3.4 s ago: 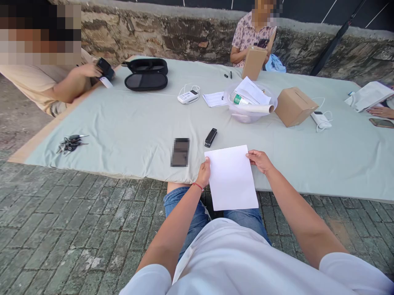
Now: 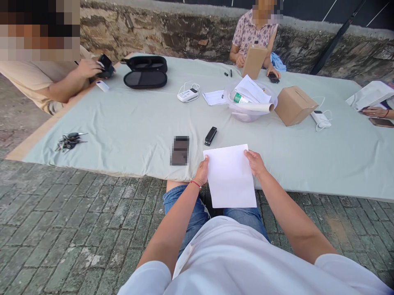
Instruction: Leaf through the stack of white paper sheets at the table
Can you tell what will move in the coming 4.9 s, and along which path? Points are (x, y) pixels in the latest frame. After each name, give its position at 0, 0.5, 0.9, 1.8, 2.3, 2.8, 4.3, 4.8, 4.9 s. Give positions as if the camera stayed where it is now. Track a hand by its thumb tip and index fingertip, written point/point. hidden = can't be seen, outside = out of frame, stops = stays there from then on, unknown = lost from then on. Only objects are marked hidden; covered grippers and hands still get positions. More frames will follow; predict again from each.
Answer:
left hand: (208, 155)/(212, 161) (209, 156)/(214, 159) (210, 156)/(212, 155) (210, 159)/(211, 157) (215, 161)/(217, 157) (216, 164)/(221, 164) (205, 158)/(209, 164) stops
right hand: (245, 151)/(241, 154) (244, 150)/(241, 154) (244, 150)/(242, 156) (236, 150)/(233, 143) (213, 152)/(214, 155) (212, 151)/(214, 156) (215, 151)/(219, 155) (220, 153)/(224, 157) (225, 152)/(229, 156)

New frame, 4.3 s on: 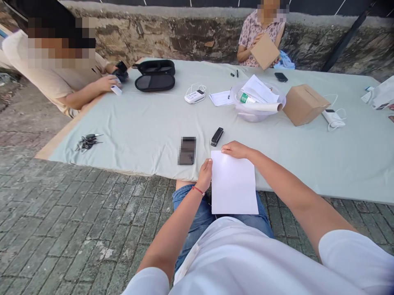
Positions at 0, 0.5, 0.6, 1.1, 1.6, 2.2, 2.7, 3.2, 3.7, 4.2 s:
right hand: (222, 152)/(226, 156) (227, 153)/(231, 158) (232, 153)/(235, 157) (247, 153)/(247, 157) (249, 154)/(247, 156) (250, 155)/(247, 158) (249, 152)/(246, 144) (247, 153)/(245, 155) (243, 151)/(240, 150) (217, 154)/(214, 154)

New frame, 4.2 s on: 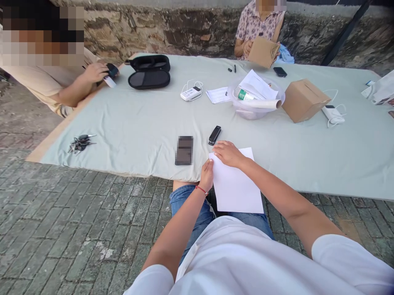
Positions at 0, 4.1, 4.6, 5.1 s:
stack of white paper sheets: (236, 179) (221, 173) (221, 178) (242, 184)
left hand: (213, 158)/(216, 161) (211, 152)/(207, 154) (205, 156)/(201, 161) (215, 182)/(219, 190)
right hand: (215, 154)/(212, 153) (257, 191)/(252, 193) (238, 188)/(233, 186) (256, 196)/(250, 195)

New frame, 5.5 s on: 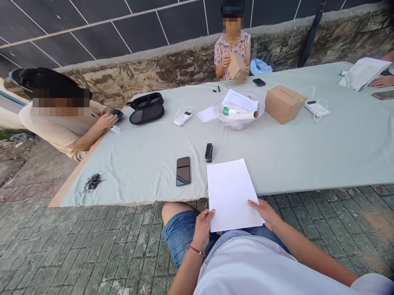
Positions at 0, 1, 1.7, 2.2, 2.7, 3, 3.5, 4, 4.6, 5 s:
stack of white paper sheets: (233, 194) (236, 193) (237, 192) (234, 194) (239, 191) (237, 191) (236, 192) (237, 190) stops
left hand: (216, 211)/(214, 215) (217, 207)/(209, 198) (215, 206)/(218, 208) (216, 205)/(213, 213) (215, 204)/(212, 202) (214, 204)/(216, 205) (216, 204)/(213, 208) (214, 204)/(217, 205) (216, 203)/(214, 209) (218, 205)/(215, 206)
right hand: (249, 202)/(244, 201) (258, 200)/(253, 199) (261, 199)/(256, 197) (256, 201)/(253, 199) (263, 197)/(260, 196) (258, 199)/(253, 196) (261, 197)/(258, 196) (260, 197)/(256, 195) (268, 193)/(265, 192) (263, 194)/(259, 192)

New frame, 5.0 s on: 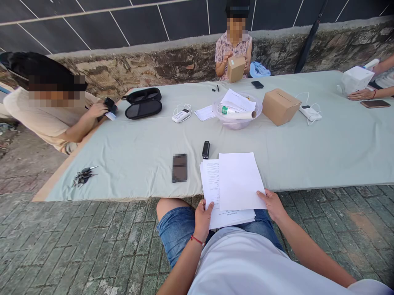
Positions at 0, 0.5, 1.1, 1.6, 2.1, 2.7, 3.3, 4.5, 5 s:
stack of white paper sheets: (233, 187) (227, 191) (227, 194) (227, 197) (227, 191) (231, 157) (234, 156) (236, 186) (238, 193)
left hand: (214, 202)/(210, 203) (210, 205)/(209, 201) (212, 198)/(215, 197) (217, 202)/(216, 200) (216, 195)/(218, 192) (221, 164)/(219, 151) (222, 164)/(220, 160) (212, 171)/(215, 170) (219, 174)/(223, 174)
right hand: (257, 191)/(254, 190) (248, 195)/(245, 194) (255, 196)/(255, 201) (247, 198)/(247, 203) (240, 193)/(237, 193) (245, 164)/(241, 155) (245, 162)/(241, 155) (266, 206)/(259, 211) (252, 159)/(245, 155)

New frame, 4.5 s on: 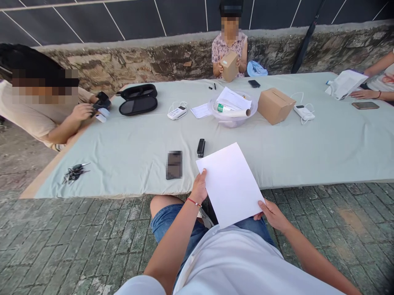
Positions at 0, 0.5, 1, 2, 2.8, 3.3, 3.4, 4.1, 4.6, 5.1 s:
stack of white paper sheets: (230, 184) (232, 190) stops
left hand: (206, 169)/(209, 168) (214, 171)/(218, 172) (212, 171)/(218, 170) (208, 169)/(217, 171) stops
right hand: (258, 202)/(252, 208) (245, 157)/(239, 153) (214, 164)/(212, 165) (210, 164)/(213, 166) (211, 166)/(212, 169) (224, 161)/(226, 164) (230, 159)/(231, 162) (239, 158)/(238, 161) (240, 163)/(236, 164) (243, 166)/(238, 167)

